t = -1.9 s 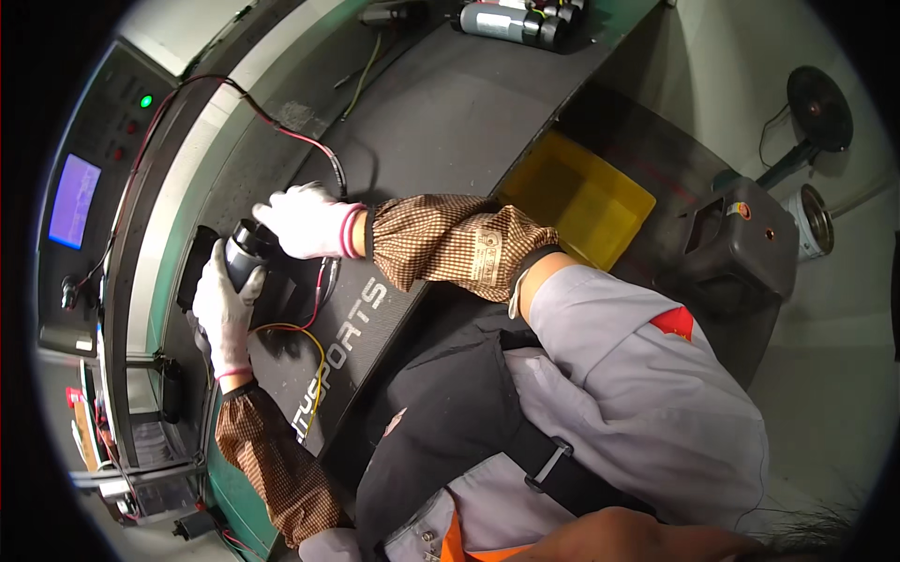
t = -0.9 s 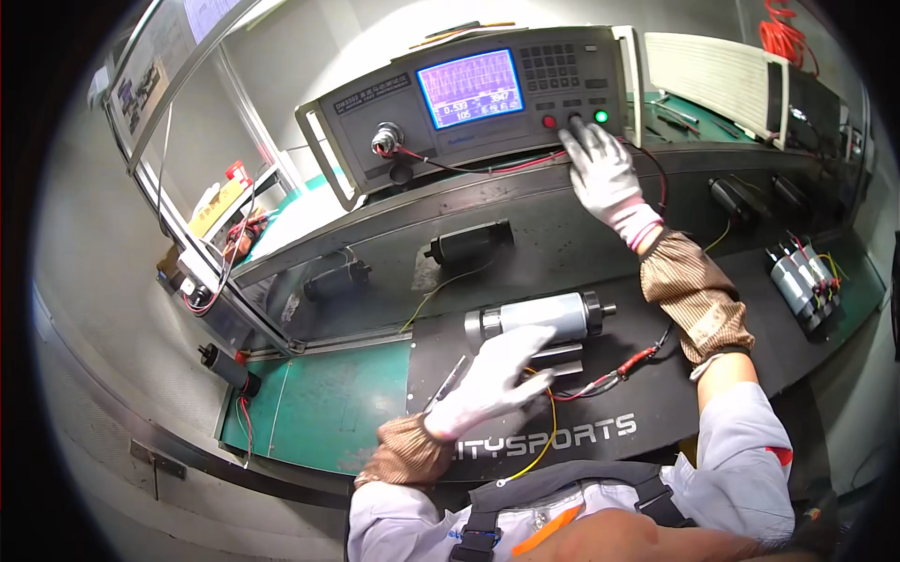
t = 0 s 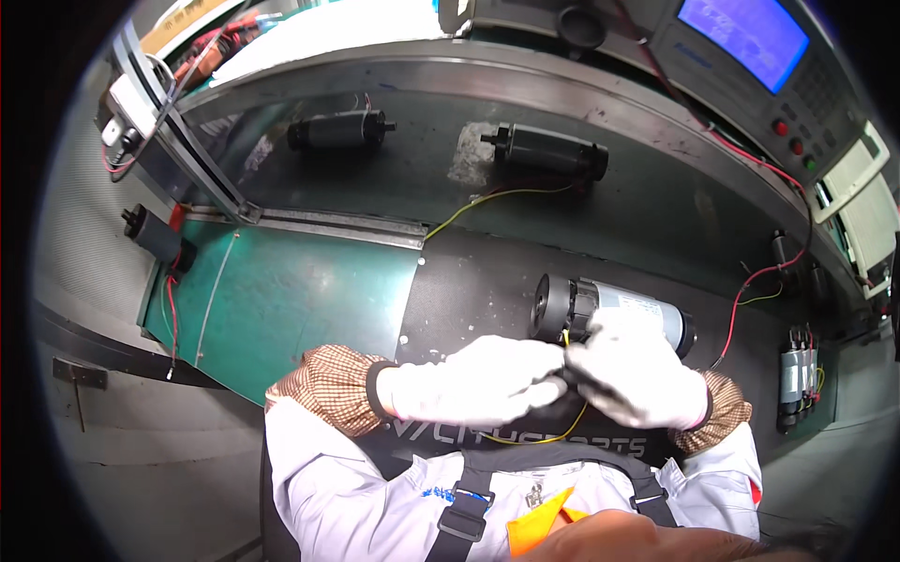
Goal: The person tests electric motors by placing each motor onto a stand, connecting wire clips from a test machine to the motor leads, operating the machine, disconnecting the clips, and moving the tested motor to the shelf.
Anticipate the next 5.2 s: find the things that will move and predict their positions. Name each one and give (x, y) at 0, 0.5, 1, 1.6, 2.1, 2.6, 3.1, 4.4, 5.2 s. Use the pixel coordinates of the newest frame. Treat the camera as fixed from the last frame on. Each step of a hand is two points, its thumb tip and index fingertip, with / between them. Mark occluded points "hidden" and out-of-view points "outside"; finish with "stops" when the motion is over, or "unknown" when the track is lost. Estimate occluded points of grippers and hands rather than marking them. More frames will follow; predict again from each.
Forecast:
gray cylindrical electric motor: (619, 315) (637, 328) (634, 327) (641, 326) (610, 317) (588, 310) (588, 310) (620, 320) (681, 365)
black marker pen: (560, 371) (527, 313) (527, 311) (550, 384) (398, 272) (415, 280) (391, 293) stops
red and black test clip leads: (668, 407) (668, 407) (668, 407) (668, 407) (668, 407) (668, 407) (704, 387) (745, 401) (745, 401)
left hand: (549, 395)/(559, 367) (513, 331)/(515, 304) (510, 327)/(511, 300) (536, 381)/(552, 342) (393, 290)/(396, 260) (416, 297)/(415, 264) (534, 438)/(550, 430) (576, 355)/(560, 265) (591, 413)/(625, 358)
right hand: (593, 391)/(570, 355) (703, 297)/(701, 285) (704, 298)/(705, 279) (618, 396)/(626, 343) (682, 331)/(676, 326) (682, 357)/(699, 324) (684, 362)/(690, 353) (664, 345)/(660, 342) (704, 352)/(689, 354)

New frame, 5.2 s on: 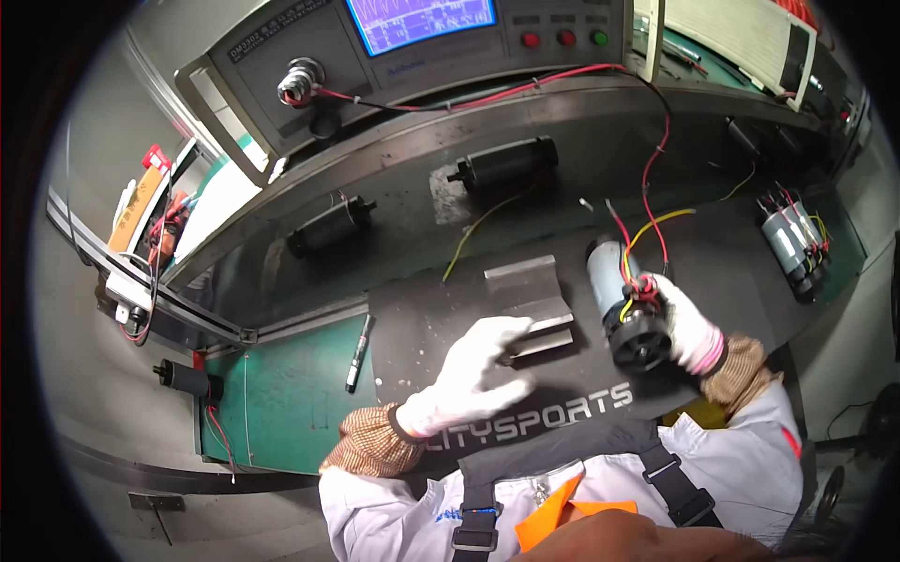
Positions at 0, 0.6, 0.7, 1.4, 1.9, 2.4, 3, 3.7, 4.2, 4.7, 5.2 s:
gray cylindrical electric motor: (624, 301) (637, 148) stops
gray cylindrical electric motor: (506, 164) (487, 172) (494, 172) (649, 268) (626, 348) (558, 325) (513, 292) stops
red and black test clip leads: (649, 307) (649, 307) (649, 307) (649, 307) (649, 307) (649, 307) (649, 307) (612, 340) (593, 356) (602, 359) (612, 346)
left hand: (528, 382)/(526, 323) (462, 353)/(471, 335) (464, 351)/(475, 334) (483, 368)/(495, 350) (592, 417)/(579, 358) (500, 373)/(470, 297) (525, 352)/(519, 344) (571, 378)/(573, 373) (567, 376)/(571, 379) (557, 381)/(560, 363) (565, 375)/(580, 328)
right hand: (644, 277)/(630, 286) (505, 175)/(485, 148) (509, 181)/(492, 154) (624, 232)/(620, 200) (644, 295)/(646, 277) (624, 278)/(611, 267) (674, 256)/(697, 219) (615, 344)/(608, 332) (594, 380)/(594, 359) (608, 371)/(606, 353) (622, 355)/(610, 337)

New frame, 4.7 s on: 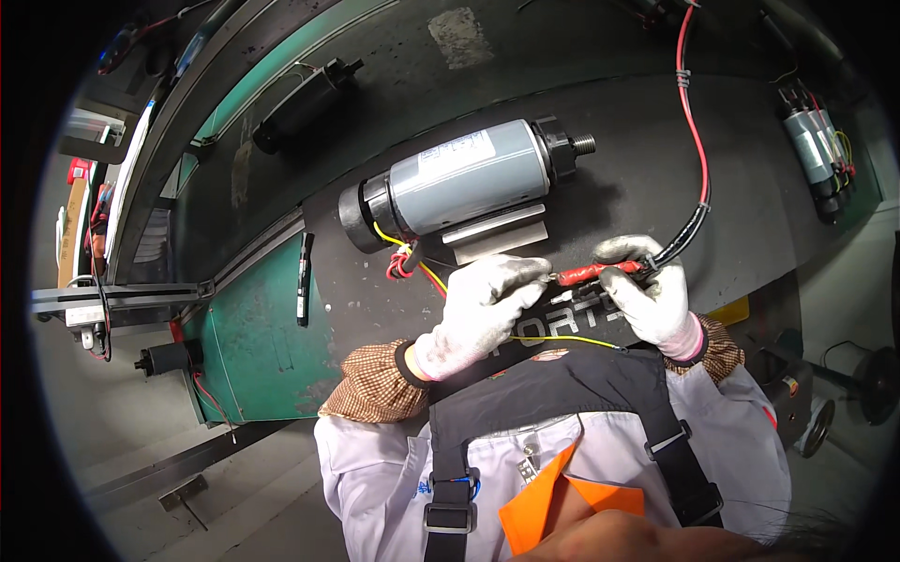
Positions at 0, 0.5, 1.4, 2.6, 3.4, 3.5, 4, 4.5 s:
gray cylindrical electric motor: (458, 181) (458, 181) (472, 175) (460, 180) (468, 176) (469, 176) (408, 200) (508, 165)
black marker pen: (304, 278) (304, 278) (304, 278) (304, 278) (304, 244) (317, 246) (399, 250) (388, 220)
red and black test clip leads: (596, 274) (608, 247) (612, 213) stops
left hand: (537, 288)/(541, 263) (547, 285)/(564, 224) (515, 202)/(506, 129) (507, 197)/(509, 129) (306, 246)/(284, 236) (318, 266)/(300, 260) (380, 281)/(387, 245) (386, 245)/(372, 217)
right hand: (605, 279)/(601, 253) (622, 255)/(605, 229) (606, 184)/(589, 131) unknown

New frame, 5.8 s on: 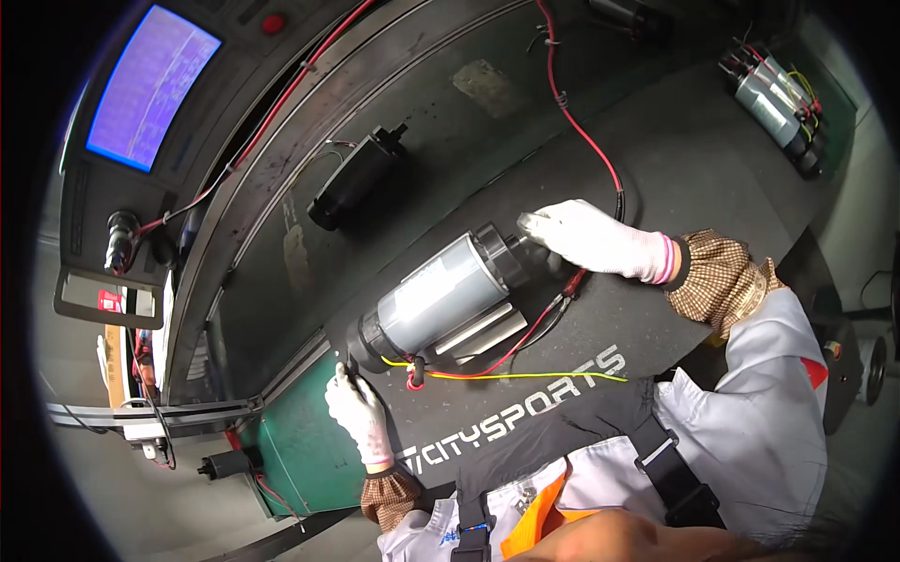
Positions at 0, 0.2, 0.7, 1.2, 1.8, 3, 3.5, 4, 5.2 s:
gray cylindrical electric motor: (439, 295) (437, 296) (430, 297) (418, 300) (438, 287) (553, 268) (529, 160) (503, 73) (503, 73)
gray cylindrical electric motor: (356, 178) (356, 178) (356, 178) (356, 178) (356, 178) (356, 178) (393, 157) (432, 178) (429, 300)
black marker pen: (352, 374) (347, 374) (344, 376) (342, 396) stops
red and black test clip leads: (574, 284) (574, 284) (574, 284) (577, 318) hidden hidden hidden (690, 259) (647, 294)
left hand: (356, 379)/(341, 365) (353, 378)/(339, 366) (351, 381)/(335, 368) (500, 429)/(497, 398) (415, 351)/(337, 303) (519, 396)/(520, 344) (364, 186)/(337, 162) (412, 226)/(367, 185) (555, 371)/(568, 338)
right hand: (522, 229)/(539, 248) (520, 236)/(521, 246) (516, 236)/(538, 263) (558, 313)/(588, 290) (522, 287)/(501, 196) (583, 233)/(567, 244) (421, 94)/(429, 77) (463, 134)/(486, 131) (657, 249)/(634, 251)

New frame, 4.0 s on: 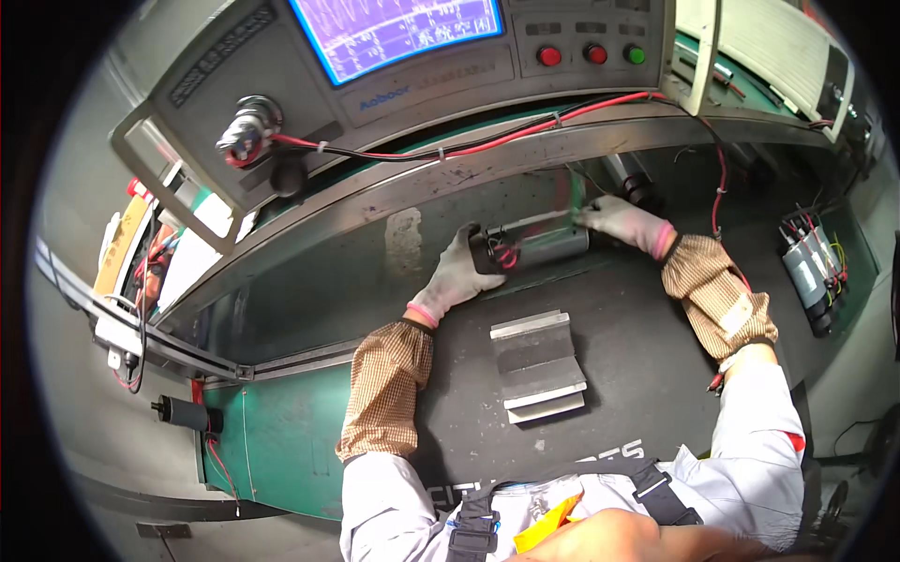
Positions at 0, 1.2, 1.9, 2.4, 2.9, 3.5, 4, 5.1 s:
gray cylindrical electric motor: (534, 243) (531, 355) stops
red and black test clip leads: (717, 381) (678, 401) (620, 396) (621, 411) (636, 400) (627, 410) (620, 429) (635, 379)
left hand: (503, 279)/(474, 223) (628, 441)/(638, 418) (592, 426)/(600, 413) (590, 434)/(583, 449) (579, 429)/(590, 397) (567, 502)/(600, 479) (563, 441)/(572, 427) (571, 384)/(567, 303)
right hand: (576, 217)/(590, 221) (707, 367)/(689, 364) (626, 400)/(622, 381) (622, 423)/(623, 401) (642, 403)/(641, 381) (632, 413)/(628, 392) (623, 435)/(621, 413) (633, 117)/(645, 53)

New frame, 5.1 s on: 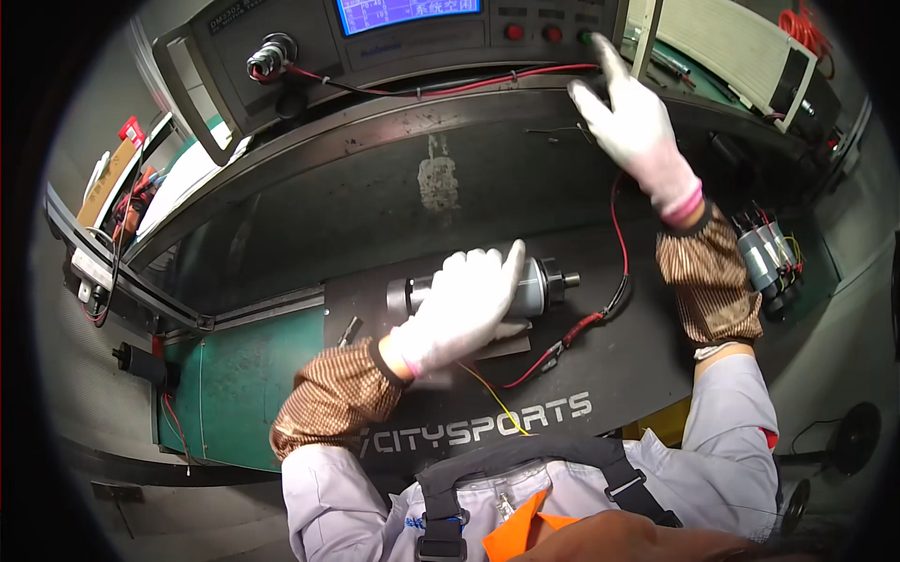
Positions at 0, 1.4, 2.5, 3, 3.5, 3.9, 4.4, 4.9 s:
gray cylindrical electric motor: (481, 292) (469, 299) (484, 297) (433, 301) (526, 289) (483, 295) (483, 295) (478, 299)
black marker pen: (349, 333) (349, 333) (345, 341) (446, 360) (402, 316) (394, 327) (346, 317) (338, 324)
left hand: (515, 325)/(513, 245) (518, 330)/(507, 257) (345, 350)/(326, 340) (429, 388)/(447, 345) (402, 333)/(396, 306) (389, 350)/(384, 317) (352, 338)/(337, 309) (332, 339)/(326, 320)
right hand: (580, 88)/(596, 38) (577, 151)/(564, 106) (533, 260)/(532, 235) (494, 352)/(462, 343) (565, 240)/(560, 216) (509, 295)/(483, 265) (579, 266)/(574, 234) (567, 269)/(570, 300)

